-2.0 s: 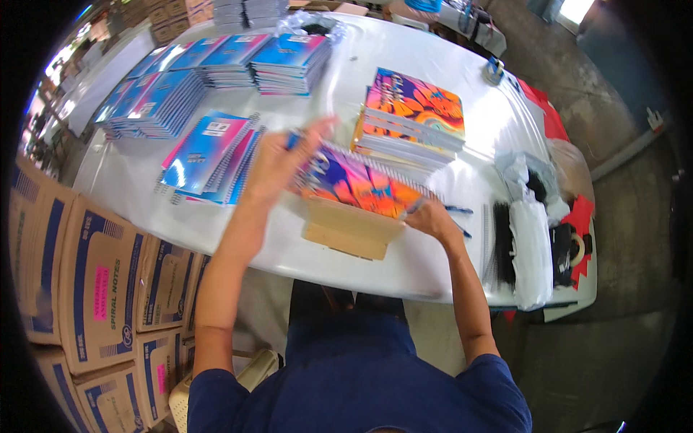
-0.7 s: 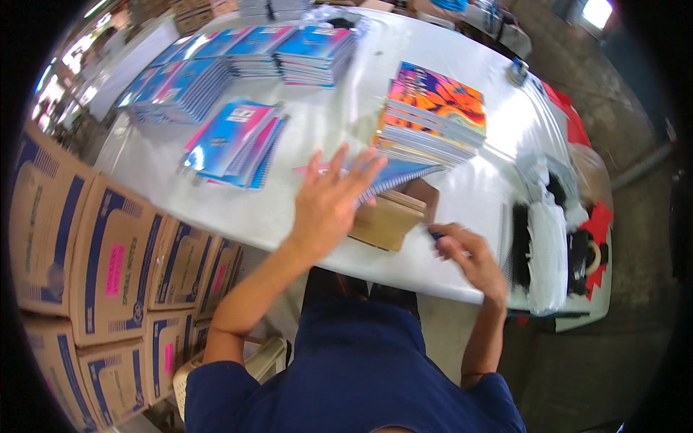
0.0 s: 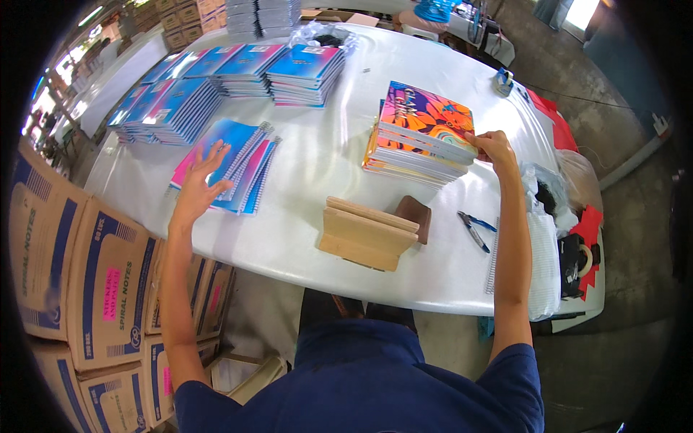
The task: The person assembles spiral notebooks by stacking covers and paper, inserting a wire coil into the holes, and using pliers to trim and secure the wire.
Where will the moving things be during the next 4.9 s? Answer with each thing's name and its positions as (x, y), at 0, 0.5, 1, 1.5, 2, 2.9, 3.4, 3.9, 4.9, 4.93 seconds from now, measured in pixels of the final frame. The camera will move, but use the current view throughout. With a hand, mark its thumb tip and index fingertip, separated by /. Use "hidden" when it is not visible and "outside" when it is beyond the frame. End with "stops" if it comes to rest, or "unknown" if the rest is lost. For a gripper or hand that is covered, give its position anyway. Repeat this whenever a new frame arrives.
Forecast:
Glam Girl notebook: (429, 113) (440, 119) (446, 169) (385, 215) (397, 215) (357, 210) (365, 213) (363, 215) (376, 211) (374, 211)
brown rubbing pad: (414, 216) (414, 216) (414, 216) (414, 216) (414, 216) (414, 216) (414, 216) (421, 201) (433, 212) (428, 209)
black wire coil: hidden hidden hidden hidden (495, 265) (455, 240) (457, 251) (452, 259) (443, 229) (442, 226)
left hand: (231, 185)/(230, 149) (357, 139)/(358, 99) (372, 146)/(376, 134) (347, 226)/(324, 170) (381, 215)/(353, 139) (426, 234)/(442, 204) (438, 251)/(451, 216) (430, 252)/(454, 213) (408, 231)/(424, 162) (407, 231)/(423, 162)
right hand: (468, 132)/(474, 144) (465, 132)/(475, 141) (458, 207)/(470, 185) (400, 258)/(413, 220) (500, 220)/(501, 221) (447, 241)/(453, 232) (446, 235)/(440, 227) (402, 222)/(410, 203) (449, 219)/(422, 209) (451, 216)/(423, 207)

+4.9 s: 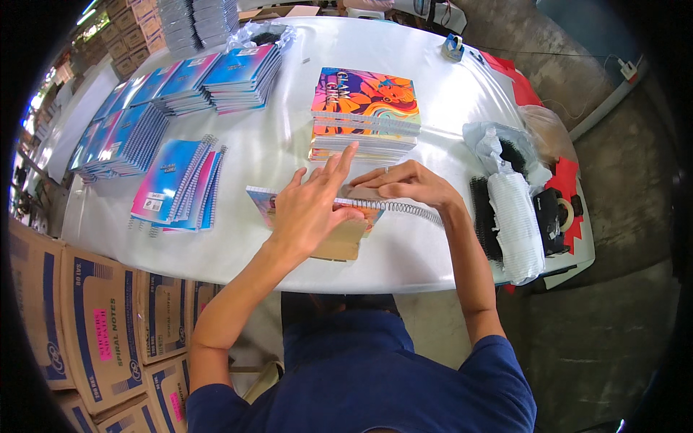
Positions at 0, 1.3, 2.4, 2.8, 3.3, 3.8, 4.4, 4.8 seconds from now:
Glam Girl notebook: (314, 206) (322, 207) (331, 208) (331, 208) (283, 163) (300, 185) (297, 186) (176, 142)
blue-handled pliers: (440, 202) (440, 202) (440, 202) (440, 202) (430, 196) (382, 251) (355, 264) (440, 186)
brown rubbing pad: (366, 193) (341, 177) (322, 174) (320, 182) (371, 200) stops
black wire coil: (390, 207) (363, 200) (342, 199) (341, 196) (291, 147) (345, 188) (347, 191) (182, 137)
left hand: (357, 218)/(355, 145) (307, 210)/(294, 141) (287, 198)/(253, 161) (281, 192)/(267, 159) (228, 173)/(244, 123) (340, 237)/(341, 199) (317, 231)/(341, 201) (163, 171)/(159, 132)
right hand: (396, 195)/(368, 191) (355, 176)/(345, 185) (335, 179)/(322, 181) (331, 186)/(325, 178) (411, 209)/(418, 181) (376, 255)/(376, 230) (358, 266)/(352, 262) (439, 189)/(439, 177)

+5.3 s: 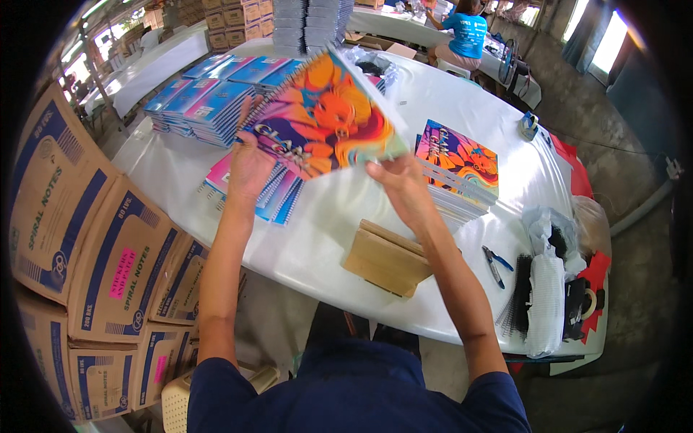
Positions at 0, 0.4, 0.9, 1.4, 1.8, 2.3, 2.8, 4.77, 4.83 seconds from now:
Glam Girl notebook: (323, 117) (254, 155) (263, 159) stops
Glam Girl notebook: (459, 154) (459, 154) (462, 157) (468, 157) (451, 213) (420, 241) (399, 238) (379, 231) (380, 231)
left hand: (235, 131)/(252, 98) (218, 138)/(223, 128) (272, 152)/(273, 124) (399, 166)/(397, 128) (387, 174)/(394, 162) (374, 216)/(382, 191) (375, 249)/(359, 204) (442, 262)/(456, 237) (441, 262)/(456, 236)
right hand: (367, 169)/(381, 137) (297, 157)/(280, 152) (492, 179)/(499, 193) (503, 178)/(512, 178) (479, 252)/(489, 242) (439, 277)/(444, 266) (412, 279)/(439, 246) (464, 264)/(459, 256) (464, 263)/(460, 254)

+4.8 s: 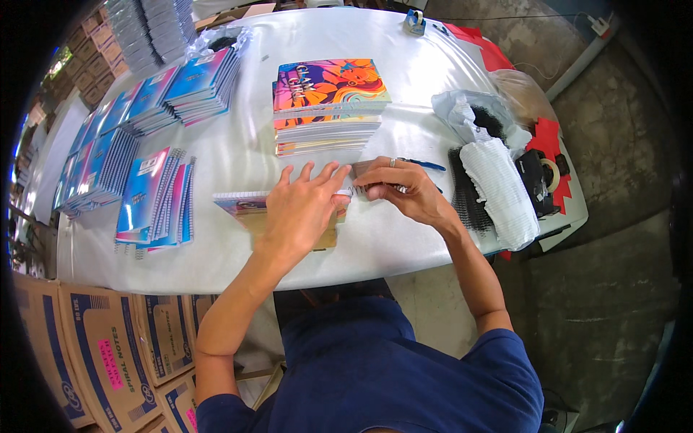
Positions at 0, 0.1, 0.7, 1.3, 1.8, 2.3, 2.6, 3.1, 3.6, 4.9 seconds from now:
brown rubbing pad: (366, 173) (366, 173) (366, 173) (366, 173) (366, 173) (366, 173) (366, 173) (366, 173) (366, 173) (339, 177)
black wire coil: (374, 189) (375, 190) (376, 196) (375, 202) (398, 195) (376, 191) (393, 194) (374, 196) (392, 198) (361, 196)
left hand: (345, 200)/(347, 166) (344, 200)/(348, 166) (338, 212)/(348, 176) (333, 217)/(342, 172) (338, 212)/(345, 164) (343, 192)/(343, 142) (343, 193)/(341, 146) (342, 203)/(344, 152) (341, 208)/(349, 162) (325, 205)/(309, 134)
right hand: (369, 192)/(359, 186) (367, 191)/(358, 184) (371, 200)/(356, 193) (367, 205)/(354, 200) (372, 208)/(359, 203) (363, 197)/(359, 183) (358, 198)/(357, 186) (357, 200)/(362, 190) (351, 204)/(361, 193) (356, 177)/(335, 175)

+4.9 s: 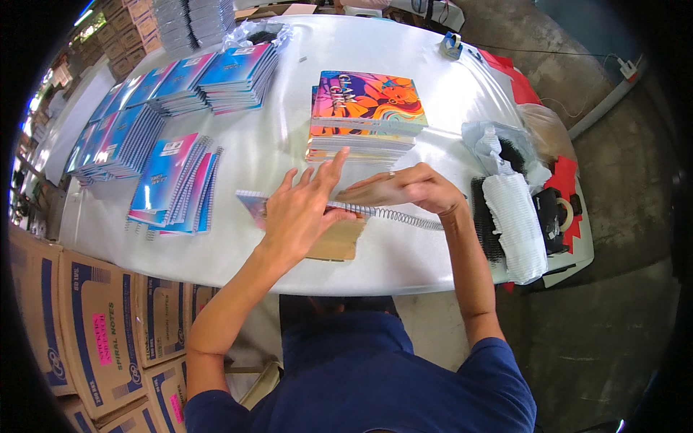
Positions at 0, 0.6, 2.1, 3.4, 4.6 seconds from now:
Glam Girl notebook: (298, 208) (305, 208) (320, 210) (285, 189) (152, 156)
blue-handled pliers: (445, 196) (445, 196) (445, 196) (425, 209) (440, 197)
brown rubbing pad: (374, 194) (336, 187) (313, 186) (370, 193) (370, 193)
black wire coil: (390, 214) (380, 203) (333, 205) (328, 191) (171, 160)
left hand: (352, 218)/(350, 146) (327, 215)/(320, 143) (283, 202)/(257, 162) (325, 235)/(317, 196) (159, 206)/(159, 167)
right hand: (388, 196)/(366, 190) (360, 186)/(347, 189) (332, 176)/(319, 182) (411, 210)/(409, 191) (436, 175)/(437, 168)

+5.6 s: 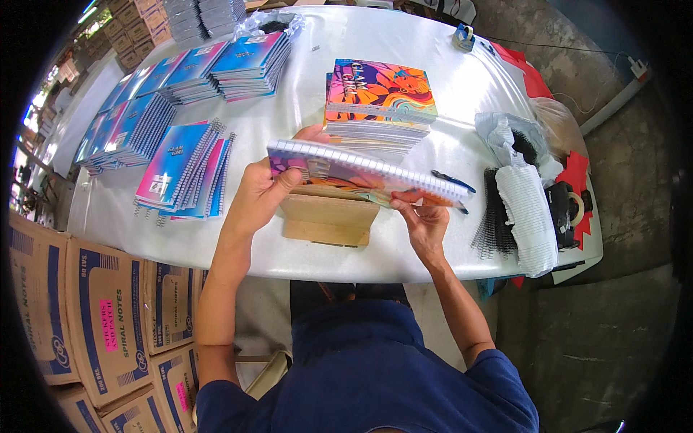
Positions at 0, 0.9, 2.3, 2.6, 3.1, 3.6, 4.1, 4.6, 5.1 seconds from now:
Glam Girl notebook: (363, 176) (337, 191) (301, 186) (299, 188) (298, 189) (300, 193) (301, 189) stops
black wire coil: hidden hidden (426, 195) (428, 198) (428, 198) (434, 208) (436, 208) (434, 202) (430, 213)
left hand: (304, 174)/(316, 136) (300, 197)/(263, 146) (389, 200)/(395, 166) (389, 203)/(394, 169) (386, 204)/(395, 171) (382, 216)/(392, 185) (384, 204)/(394, 170) (386, 207)/(401, 168) (381, 205)/(400, 164)
right hand: (391, 203)/(394, 197) (363, 225)/(388, 185) (410, 195)/(406, 183) (409, 200)/(402, 190) (409, 197)/(402, 187) (408, 212)/(399, 202) (413, 209)/(413, 195) (408, 209)/(406, 193) (399, 210)/(400, 195)

